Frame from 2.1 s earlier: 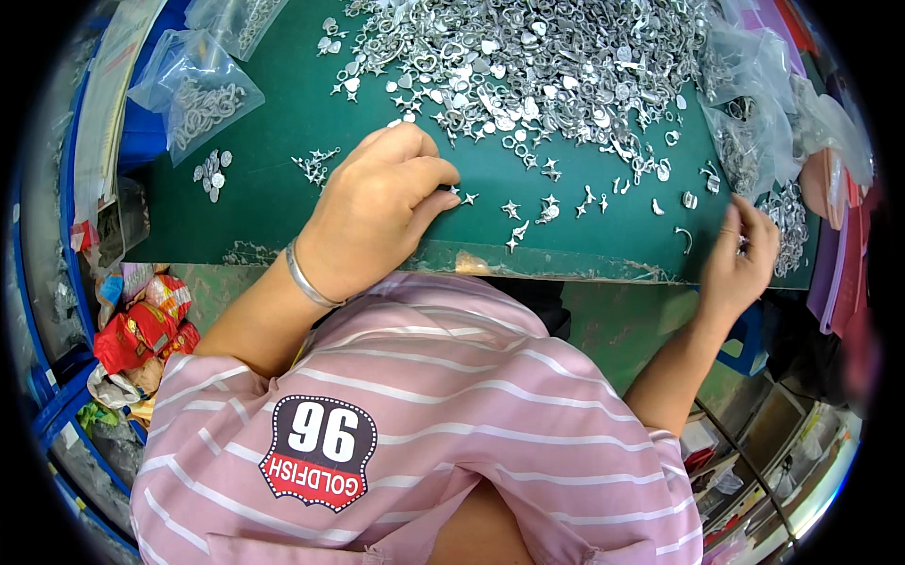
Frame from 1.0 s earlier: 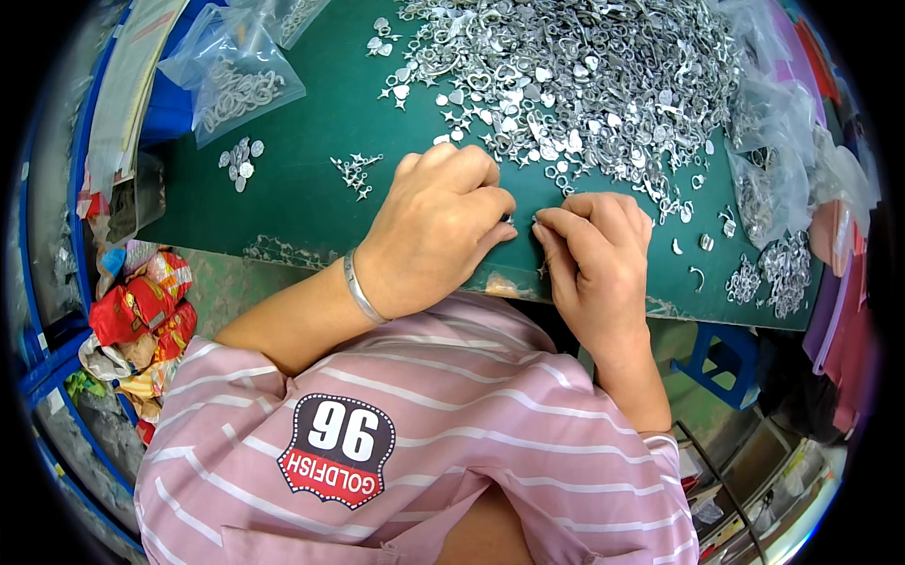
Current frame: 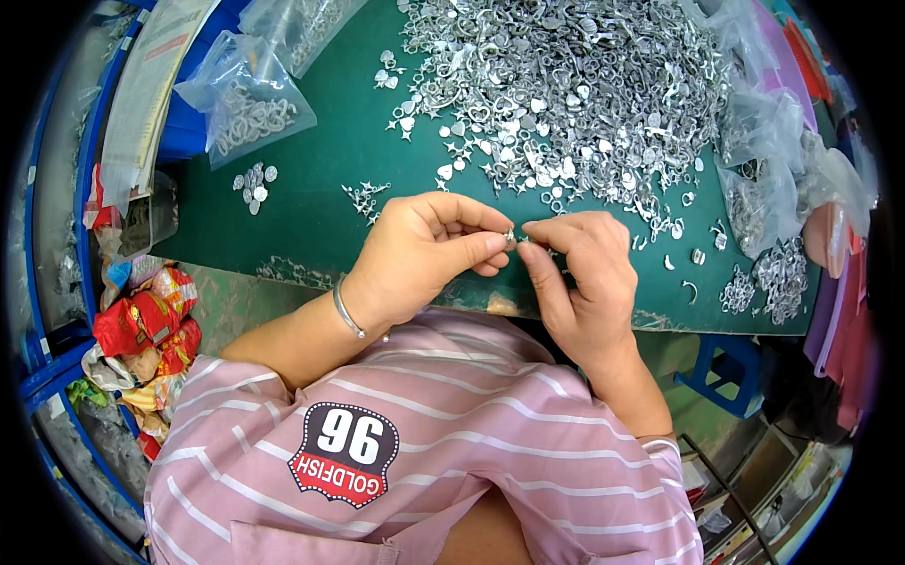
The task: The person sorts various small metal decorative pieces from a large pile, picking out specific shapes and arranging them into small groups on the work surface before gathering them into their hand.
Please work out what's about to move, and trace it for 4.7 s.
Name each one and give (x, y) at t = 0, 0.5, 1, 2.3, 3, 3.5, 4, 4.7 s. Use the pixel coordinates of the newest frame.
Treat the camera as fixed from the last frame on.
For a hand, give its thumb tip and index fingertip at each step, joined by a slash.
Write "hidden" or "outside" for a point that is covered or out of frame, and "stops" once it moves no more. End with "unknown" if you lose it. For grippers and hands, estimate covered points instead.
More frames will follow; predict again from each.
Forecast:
small silver star charm: (509, 236) (447, 213) (381, 191) (355, 195) (354, 185) (342, 176) (346, 176) (351, 169)
small silver charm: (523, 239) (565, 118) outside hidden hidden hidden hidden hidden
small silver star charm: hidden hidden hidden hidden hidden hidden (379, 158) (345, 150)
left hand: (498, 241)/(504, 226) (473, 225)/(480, 211) (371, 208)/(372, 200) (347, 203)/(343, 195) (345, 193)/(342, 187) (321, 184)/(320, 176) (341, 183)/(333, 180) (341, 181)/(337, 179)
right hand: (524, 251)/(532, 235) (576, 127)/(562, 115) unknown

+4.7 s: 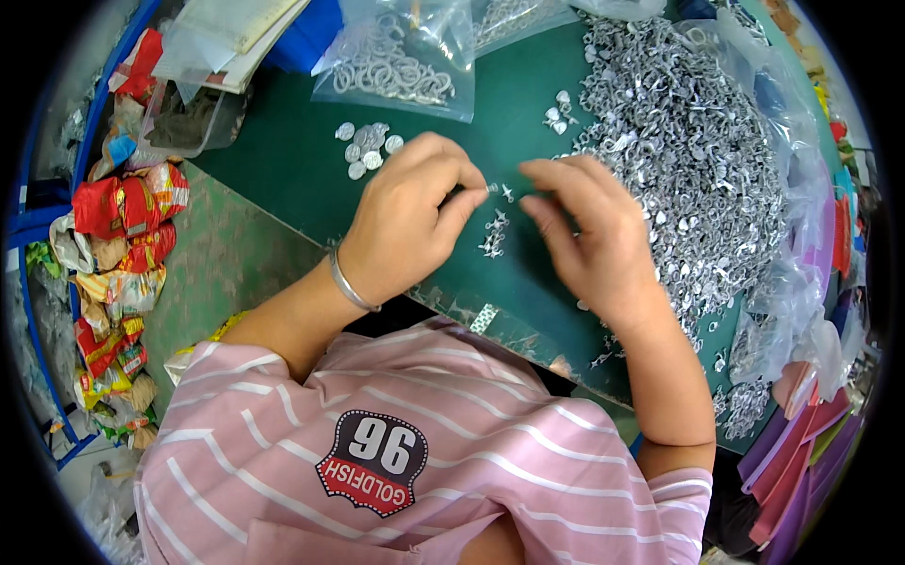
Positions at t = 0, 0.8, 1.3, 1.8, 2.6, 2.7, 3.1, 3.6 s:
round silver coin charm: hidden hidden hidden hidden hidden (409, 152) (416, 146) (451, 225)
left hand: (472, 192)/(470, 188) (482, 195)/(496, 179) (476, 174)/(476, 156) (356, 123)/(363, 111) (390, 171)/(390, 151) (388, 172)/(386, 158) (395, 208)/(393, 201) (389, 213)/(392, 196)
right hand: (537, 204)/(535, 184) (790, 45)/(779, 36) unknown

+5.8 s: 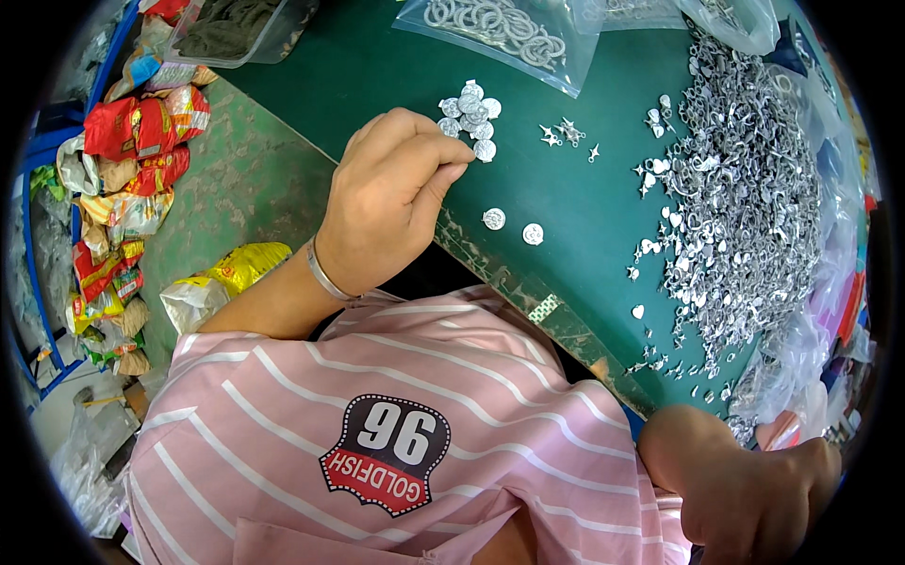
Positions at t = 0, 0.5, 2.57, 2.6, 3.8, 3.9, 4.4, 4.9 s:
round silver coin charm: hidden hidden hidden hidden (555, 149) (549, 167) (469, 138) (483, 149)
left hand: (449, 162)/(462, 153) (420, 148)/(430, 130) outside outside (526, 225)/(541, 197) (507, 191)/(524, 159) (458, 148)/(461, 138) (469, 160)/(471, 147)

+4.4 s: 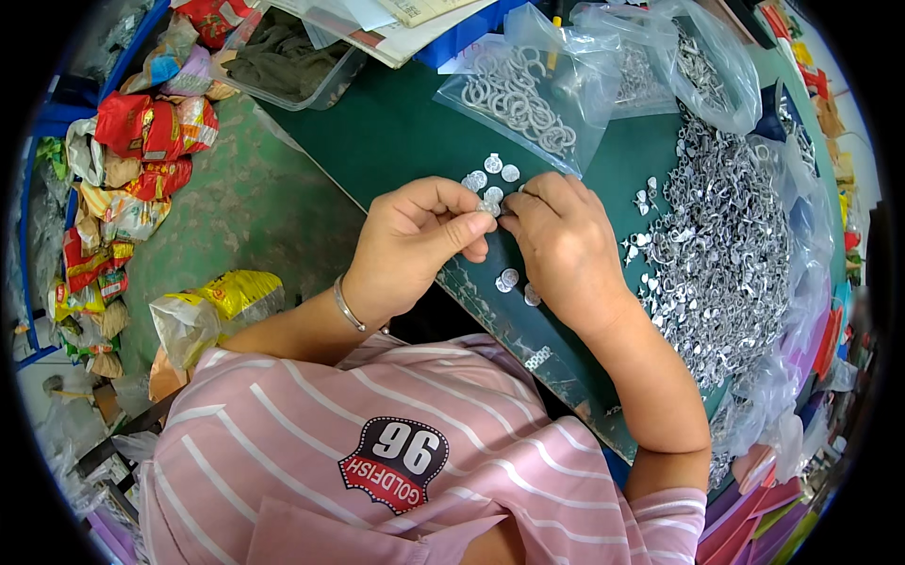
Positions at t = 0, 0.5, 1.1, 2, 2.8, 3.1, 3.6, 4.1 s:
round silver coin charm: (488, 210) (499, 221) (462, 221) (450, 234) (453, 256) (461, 261) (457, 259) hidden
round silver coin charm: hidden (523, 216) (496, 229) (457, 248) stops
round silver coin charm: hidden (526, 192) (526, 192) (495, 193) (466, 235) (474, 237) (471, 236) hidden
round silver coin charm: hidden hidden hidden hidden (503, 195) (484, 247) (474, 248) hidden
round silver coin charm: (468, 184) (468, 184) (468, 184) (468, 184) (468, 184) (468, 184) (468, 184) (491, 184)
left hand: (479, 218)/(482, 210) (487, 229)/(489, 218) (452, 210)/(488, 187) (449, 200)/(492, 211) (448, 208)/(490, 221) (456, 210)/(498, 220) (451, 206)/(495, 218) (454, 213)/(495, 222)
right hand: (518, 223)/(517, 206) (528, 215)/(518, 206) (551, 193)/(547, 181) (526, 182)/(524, 174) (519, 200)/(515, 192) (515, 202)/(508, 197) (506, 190)/(498, 173) (506, 192)/(506, 185)

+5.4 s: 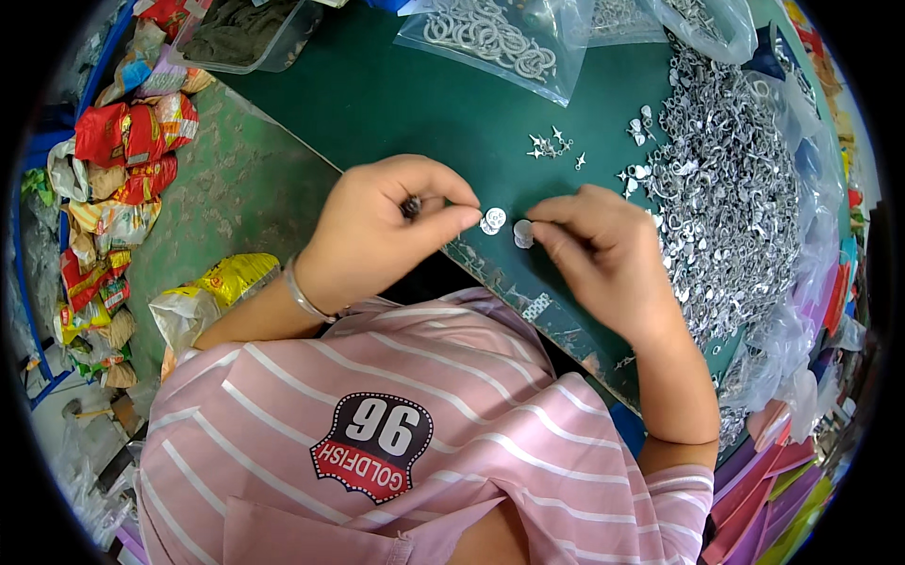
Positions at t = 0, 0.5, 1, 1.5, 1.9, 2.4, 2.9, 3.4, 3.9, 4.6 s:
bunch of silver coin charms: (412, 208) (454, 222) (502, 239) (555, 259) (580, 321) (596, 368) (601, 364) (616, 341) (618, 348) (620, 358)
left hand: (463, 217)/(468, 192) (472, 205)/(470, 191) (474, 222)/(475, 207) (566, 228)/(569, 240) (624, 370)/(618, 373) (622, 374)/(617, 377) (629, 365)/(621, 368) (642, 307)/(644, 351) (628, 290)/(633, 338) (644, 328)/(641, 361)
right hand: (548, 227)/(544, 215) (577, 224)/(572, 223) (605, 290)/(602, 286) (662, 301)/(667, 298) (659, 292)/(665, 286) (700, 327)/(690, 326) (670, 296)/(681, 290) (658, 350)/(686, 341) (588, 370)/(605, 360) (701, 370)/(705, 364)

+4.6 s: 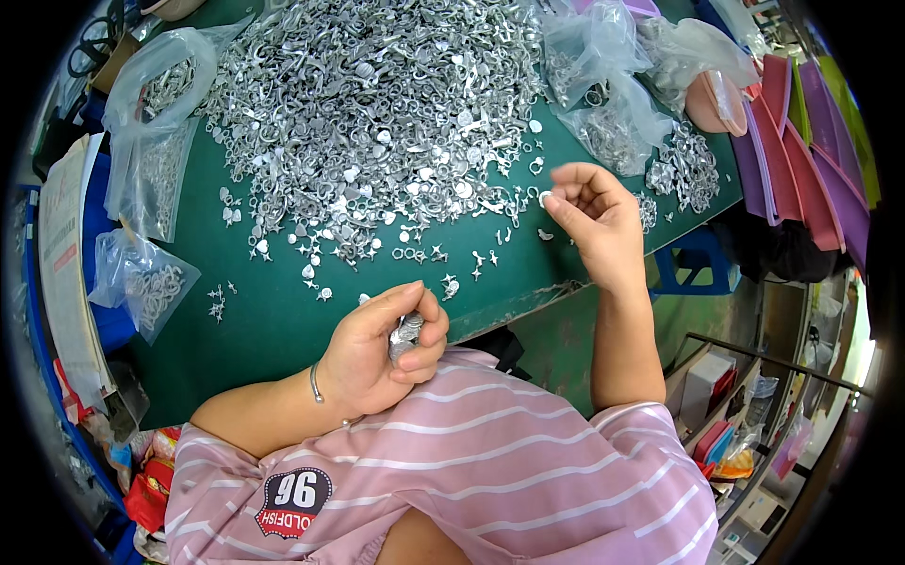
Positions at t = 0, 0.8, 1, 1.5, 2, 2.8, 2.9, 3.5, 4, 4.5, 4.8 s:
small silver metal piece: hidden (482, 156) (484, 155) (501, 161) hidden hidden hidden hidden hidden hidden hidden
right hand: (549, 198)/(547, 189) (489, 158)/(491, 149) (490, 160)/(492, 149) (511, 152)/(506, 149) (478, 182)/(486, 176) (485, 197)/(486, 185) (484, 204)/(485, 189) (493, 165)/(495, 167) (471, 126)/(487, 116) (517, 135)/(519, 136) (488, 186)/(486, 172)

